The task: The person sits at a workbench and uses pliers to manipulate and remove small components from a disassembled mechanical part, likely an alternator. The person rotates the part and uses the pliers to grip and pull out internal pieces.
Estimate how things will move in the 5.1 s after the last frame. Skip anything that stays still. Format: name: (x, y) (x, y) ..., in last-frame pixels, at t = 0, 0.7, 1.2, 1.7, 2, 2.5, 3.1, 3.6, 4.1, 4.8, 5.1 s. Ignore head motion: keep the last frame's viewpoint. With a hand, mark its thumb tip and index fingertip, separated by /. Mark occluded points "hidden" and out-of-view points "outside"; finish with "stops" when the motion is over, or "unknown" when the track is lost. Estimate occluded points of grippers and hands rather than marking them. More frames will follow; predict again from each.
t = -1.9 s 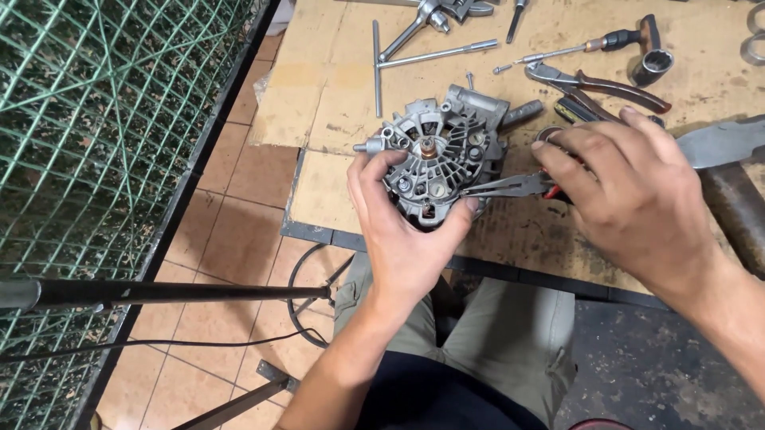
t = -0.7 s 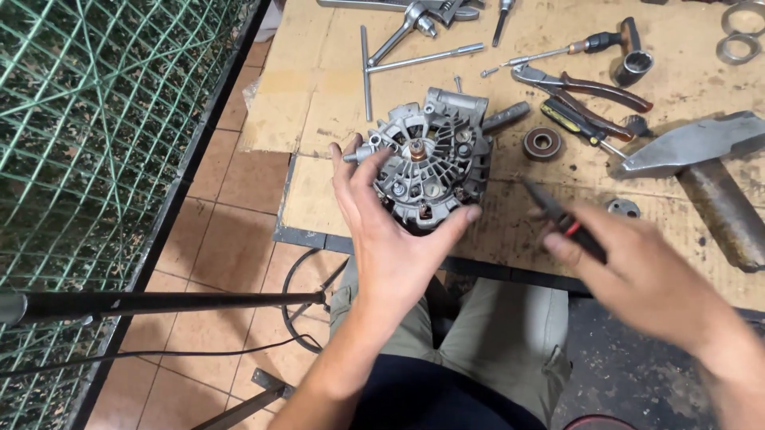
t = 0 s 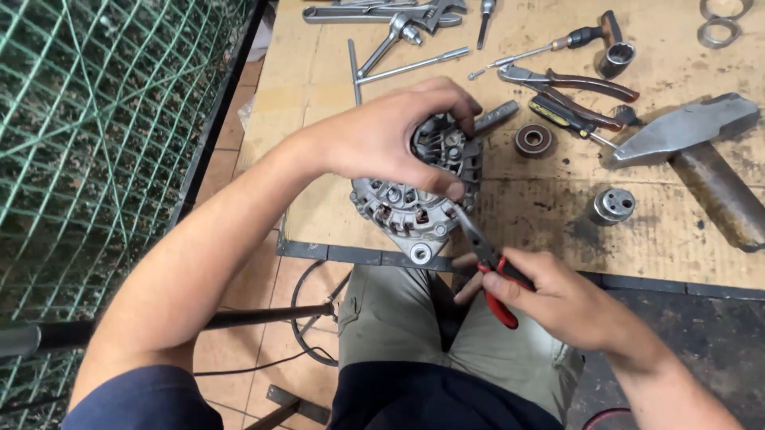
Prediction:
silver alternator: (416, 185) (427, 176) (436, 174) (433, 174) (434, 174) (434, 176) (440, 166) (440, 169) (441, 170) (431, 162) (418, 165)
red-handled needle-nose pliers: (488, 257) (528, 197) (516, 164) (515, 163) (531, 169) (513, 236) (502, 242) (493, 250) (488, 252) (516, 236) (525, 211)
left hand: (456, 191)/(470, 132) (466, 150)/(440, 109) (465, 137)/(433, 107) (463, 138)/(433, 110) (464, 140)/(435, 111) (461, 190)/(480, 122) (459, 186)/(444, 115) (459, 186)/(446, 117) (460, 187)/(447, 117) (463, 231)/(409, 130) (466, 205)/(334, 157)
right hand: (480, 280)/(455, 285) (529, 218)/(532, 196) (541, 168)/(530, 121) (541, 162)/(529, 134) (535, 186)/(531, 153) (516, 259)/(496, 273) (507, 254)/(461, 263) (494, 261)/(475, 277) (482, 264)/(472, 280) (507, 253)/(505, 259) (521, 241)/(514, 221)

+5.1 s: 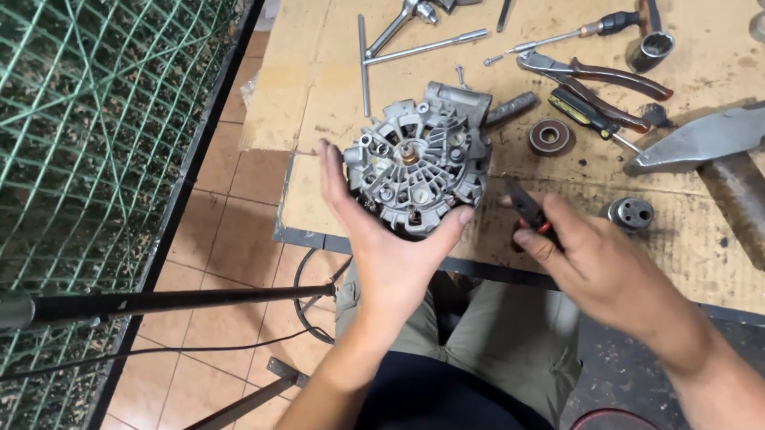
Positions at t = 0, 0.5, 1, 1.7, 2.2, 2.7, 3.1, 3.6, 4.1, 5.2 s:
silver alternator: (416, 164) (416, 156) (416, 156) (421, 163) (420, 162) (423, 161) (424, 163) (425, 163) (424, 166) (429, 178)
red-handled needle-nose pliers: (532, 215) (534, 206) (530, 190) (487, 250) (488, 238) (487, 232) (491, 229) (494, 226) (529, 254) (529, 221)
left hand: (465, 211)/(327, 149) (453, 196)/(372, 148) (442, 202)/(380, 159) (407, 225)/(377, 150) (412, 229)/(382, 143) (427, 240)/(384, 138) (427, 237)/(384, 142) (429, 236)/(384, 144) (438, 237)/(381, 149) (468, 320)/(423, 263)
right hand: (525, 247)/(520, 224) (535, 228)/(532, 186) (557, 195)/(535, 156) (489, 274)/(511, 286) (487, 261)/(536, 276) (473, 260)/(520, 275) (481, 262)/(500, 266) (492, 259)/(512, 251) (534, 278)/(541, 277) (537, 255)/(535, 203)

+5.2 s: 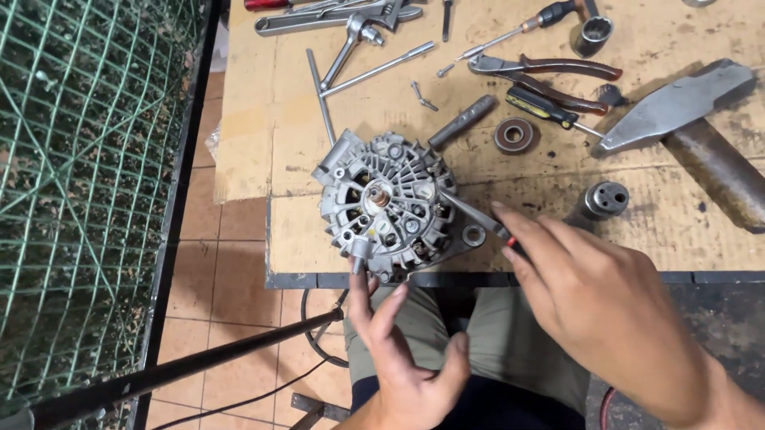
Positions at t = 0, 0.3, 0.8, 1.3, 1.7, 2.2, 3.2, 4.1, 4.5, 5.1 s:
red-handled needle-nose pliers: (496, 229) (485, 216) (477, 212) (469, 201) (466, 194) (457, 197) (462, 188) (451, 172) (446, 164) (559, 243)
left hand: (459, 338)/(401, 292) (401, 320)/(353, 289) (436, 256)/(387, 167) (444, 250)/(381, 169) (446, 253)/(380, 169) (442, 254)/(379, 171) (442, 256)/(377, 171) (450, 252)/(378, 172) (448, 252)/(377, 174) (361, 279)/(393, 185)
right hand: (510, 262)/(498, 210) (503, 249)/(494, 195) (506, 243)/(498, 188) (523, 232)/(494, 177) (520, 229)/(488, 168) (497, 235)/(483, 177) (537, 221)/(487, 179) (520, 208)/(490, 188) (509, 197)/(504, 198) (565, 272)/(535, 224)

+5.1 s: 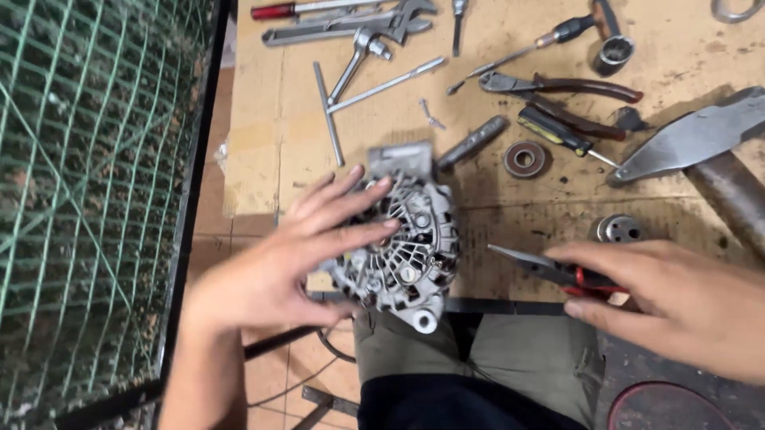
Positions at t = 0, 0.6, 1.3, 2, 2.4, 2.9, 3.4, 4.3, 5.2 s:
silver alternator: (397, 239) (386, 229) (393, 231) (400, 229) (405, 228) (405, 228) (404, 232) (394, 249) (382, 249)
red-handled needle-nose pliers: (568, 276) (511, 315) (487, 319) (480, 320) (475, 326) (464, 331) (441, 339) (426, 342) (520, 246)
left hand: (363, 313)/(395, 227) (425, 297)/(378, 232) (417, 279)/(380, 237) (417, 278)/(382, 237) (419, 278)/(383, 238) (421, 278)/(383, 237) (419, 282)/(382, 243) (393, 312)/(380, 246) (425, 297)/(375, 241)
right hand: (572, 308)/(544, 254) (512, 330)/(476, 343) (490, 332)/(473, 367) (483, 330)/(436, 329) (480, 335)/(442, 349) (468, 341)/(451, 363) (438, 354)/(422, 373) (425, 356)/(402, 370) (536, 252)/(517, 210)

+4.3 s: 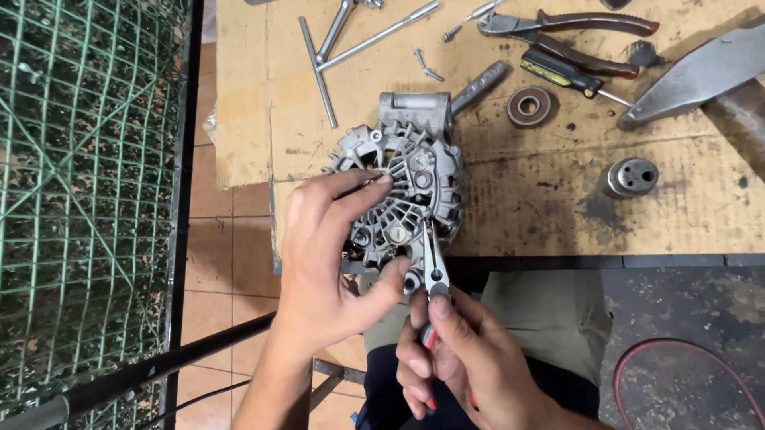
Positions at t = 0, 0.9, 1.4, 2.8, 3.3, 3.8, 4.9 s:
silver alternator: (400, 191) (387, 193) (384, 183) (380, 172) (379, 173) stops
red-handled needle-nose pliers: (438, 293) (533, 189) (495, 165) (484, 180) (490, 185) (484, 180) (491, 203)
left hand: (403, 259)/(384, 189) (436, 243)/(379, 183) (420, 238)/(377, 183) (417, 250)/(380, 178) (419, 254)/(379, 176) (418, 249)/(380, 177) (420, 221)/(370, 171)
right hand: (438, 306)/(414, 323) (550, 195)/(530, 149) (514, 108)/(486, 110) (487, 146)/(476, 133) (484, 135)/(513, 140) (480, 117)/(504, 135) (527, 191)/(497, 167)

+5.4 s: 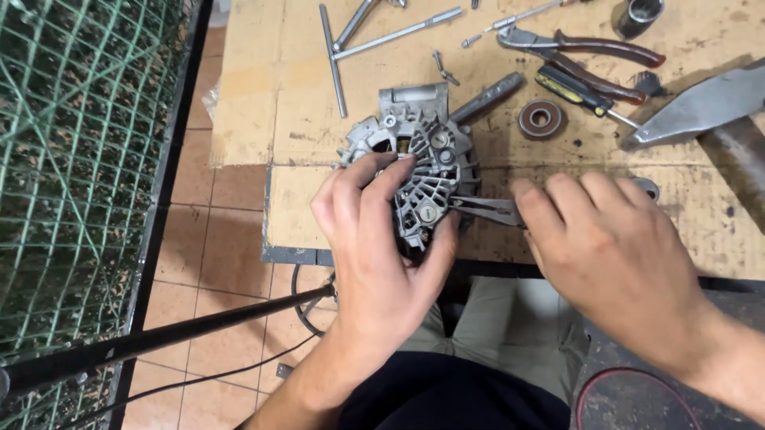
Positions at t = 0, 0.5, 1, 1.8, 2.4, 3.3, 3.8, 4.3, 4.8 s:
silver alternator: (416, 173) (419, 176) (424, 178) (434, 170) (427, 174) (419, 171) (415, 171) stops
red-handled needle-nose pliers: (509, 211) (506, 216) (519, 267) (490, 269) (484, 280) (539, 182) (515, 143) (498, 145) (485, 171)
right hand: (534, 215)/(525, 186) (525, 230)/(517, 192) (522, 290)/(475, 306) (489, 281)/(475, 316) (490, 286)/(447, 314) (547, 154)/(531, 134) (517, 69)/(507, 76) (485, 63)/(474, 69) (456, 90)/(467, 64)

